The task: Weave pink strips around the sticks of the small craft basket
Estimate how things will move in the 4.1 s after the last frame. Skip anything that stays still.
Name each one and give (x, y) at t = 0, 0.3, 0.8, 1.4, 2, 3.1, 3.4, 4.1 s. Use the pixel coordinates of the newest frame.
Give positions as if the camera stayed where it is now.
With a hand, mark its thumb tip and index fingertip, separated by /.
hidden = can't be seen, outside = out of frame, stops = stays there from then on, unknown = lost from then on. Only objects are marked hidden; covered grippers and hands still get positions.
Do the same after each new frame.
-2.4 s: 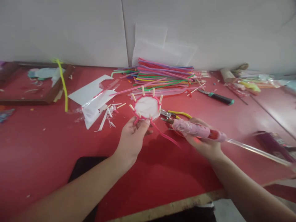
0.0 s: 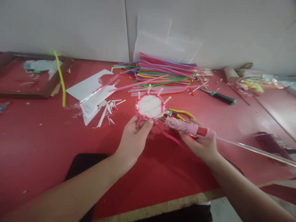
pink hot glue gun: (187, 128) (189, 127) (189, 126) (187, 129) (189, 128) (217, 109) (217, 115) (219, 114)
pink pipe cleaner strip: (171, 137) (172, 137) (171, 136) (172, 136) (172, 136) (171, 137) (174, 139) (170, 126)
right hand: (182, 131)/(182, 134) (183, 130)/(184, 133) (185, 130)/(185, 134) (185, 133)/(185, 136) (187, 132)/(190, 138) (215, 118)/(225, 127) (209, 114)/(210, 112) (172, 128)/(169, 128)

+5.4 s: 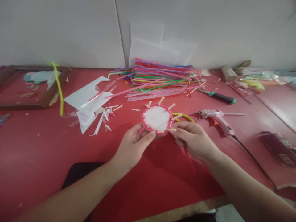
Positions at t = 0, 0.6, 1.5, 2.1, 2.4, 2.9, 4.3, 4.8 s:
small white craft basket with wooden sticks: (157, 118) (159, 116) (159, 117) (157, 116) (158, 118) (155, 119) (160, 124) (163, 127)
pink pipe cleaner strip: (182, 142) (177, 157) (175, 158) (177, 156) (177, 156) (176, 160) (178, 167) (179, 168)
left hand: (157, 130)/(158, 124) (158, 132)/(160, 128) (161, 133)/(159, 128) (159, 133)/(159, 127) (161, 134)/(161, 129) (158, 131)/(159, 125) (162, 137)/(162, 134) (165, 142)/(166, 137)
right hand: (169, 128)/(168, 132) (167, 131)/(168, 139) (165, 133)/(166, 140) (165, 132)/(166, 134) (170, 132)/(177, 125) (170, 132)/(164, 127) (167, 137)/(165, 139) (167, 139)/(167, 141)

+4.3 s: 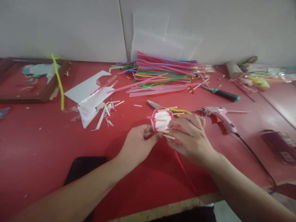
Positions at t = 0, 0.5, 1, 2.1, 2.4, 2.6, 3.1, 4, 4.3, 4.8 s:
small white craft basket with wooden sticks: (162, 120) (165, 123) (165, 122) (165, 122) (166, 121) (164, 118) (159, 113) (160, 114) (152, 108) (154, 109)
pink pipe cleaner strip: (179, 162) (181, 164) (180, 164) (178, 158) (179, 155) (179, 152) (180, 136) (184, 152) (179, 133) (172, 129)
left hand: (164, 133)/(164, 131) (167, 138)/(168, 133) (167, 137)/(166, 131) (165, 133)/(162, 132) (164, 131)/(161, 130) (163, 130)/(160, 129) (161, 126)/(157, 127) (164, 130)/(162, 123) (156, 122)/(154, 121) (156, 123)/(154, 120)
right hand: (169, 133)/(167, 135) (169, 135)/(169, 137) (169, 135)/(167, 132) (180, 130)/(180, 130) (178, 131)/(181, 127) (177, 128)/(181, 125) (168, 132)/(167, 132) (167, 129)/(168, 128) (170, 128)/(173, 135) (176, 134)/(169, 129)

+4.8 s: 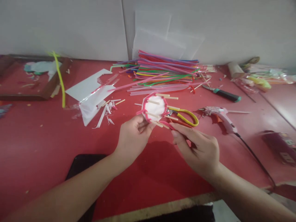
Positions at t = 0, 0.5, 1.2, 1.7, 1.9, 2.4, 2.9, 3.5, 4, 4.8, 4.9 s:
small white craft basket with wooden sticks: (155, 108) (156, 113) (156, 115) (161, 116) (162, 115) (165, 112) (167, 117) (166, 116) (160, 111) (165, 116) (163, 113)
pink pipe cleaner strip: (173, 128) (174, 137) hidden hidden hidden hidden hidden hidden hidden hidden hidden
left hand: (156, 122)/(155, 118) (162, 126)/(161, 120) (163, 129)/(162, 123) (162, 126)/(162, 127) (162, 126)/(161, 126) (165, 129)/(163, 124) (170, 134)/(169, 131) (171, 136)/(168, 135) (166, 131)/(165, 124) (166, 129)/(163, 130) (166, 129)/(162, 129)
right hand: (176, 133)/(170, 128) (167, 134)/(161, 135) (166, 135)/(161, 131) (172, 132)/(160, 133) (172, 131)/(163, 132) (166, 132)/(167, 136) (170, 130)/(170, 138) (171, 130)/(173, 142) (170, 130)/(168, 133) (174, 131)/(168, 134) (173, 130)/(169, 132)

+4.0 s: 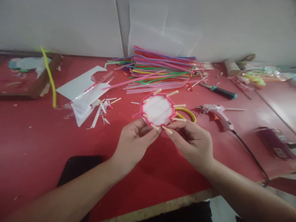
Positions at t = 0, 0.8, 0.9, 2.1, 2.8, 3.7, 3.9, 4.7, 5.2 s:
small white craft basket with wooden sticks: (158, 110) (162, 115) (161, 112) (158, 114) (158, 114) (128, 97) (122, 98) (124, 95) (120, 93)
scissors with yellow and red handles: (179, 112) (179, 112) (179, 112) (179, 112) (179, 112) (176, 117) (178, 121) (171, 125) (171, 126)
pink pipe cleaner strip: hidden hidden hidden hidden hidden (161, 95) (150, 83) (163, 93) (167, 93)
left hand: (163, 130)/(163, 124) (164, 128)/(161, 129) (164, 128)/(160, 129) (164, 130)/(164, 126) (168, 139)/(162, 138) (138, 108)/(136, 107) (130, 107)/(132, 104) (135, 106)/(132, 107) (136, 106)/(133, 107)
right hand: (168, 129)/(166, 132) (172, 130)/(166, 133) (171, 129)/(167, 131) (170, 131)/(164, 131) (169, 129)/(175, 132) (182, 127)/(189, 126) (172, 130)/(188, 130) (167, 131)/(184, 132) (164, 134)/(181, 134)

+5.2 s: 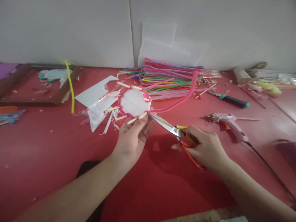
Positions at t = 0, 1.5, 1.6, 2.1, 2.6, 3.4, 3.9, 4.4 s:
small white craft basket with wooden sticks: (134, 102) (137, 104) (139, 105) (165, 117) (170, 123) (169, 122) stops
scissors with yellow and red handles: (180, 134) (190, 127) (187, 128) (186, 123) stops
pink pipe cleaner strip: (178, 103) (150, 111) stops
left hand: (148, 114)/(145, 115) (147, 116)/(146, 115) (149, 116)/(148, 116) (171, 134)/(169, 129) (175, 141)/(176, 133) (172, 135)/(167, 130) (170, 133)/(167, 127) (169, 131)/(168, 128)
right hand: (174, 142)/(191, 143) (180, 136)/(196, 140) (179, 134)/(194, 138) (189, 134)/(186, 129) (183, 139)/(186, 127) (181, 138)/(183, 140) (181, 133)/(179, 134) (182, 133)/(184, 140)

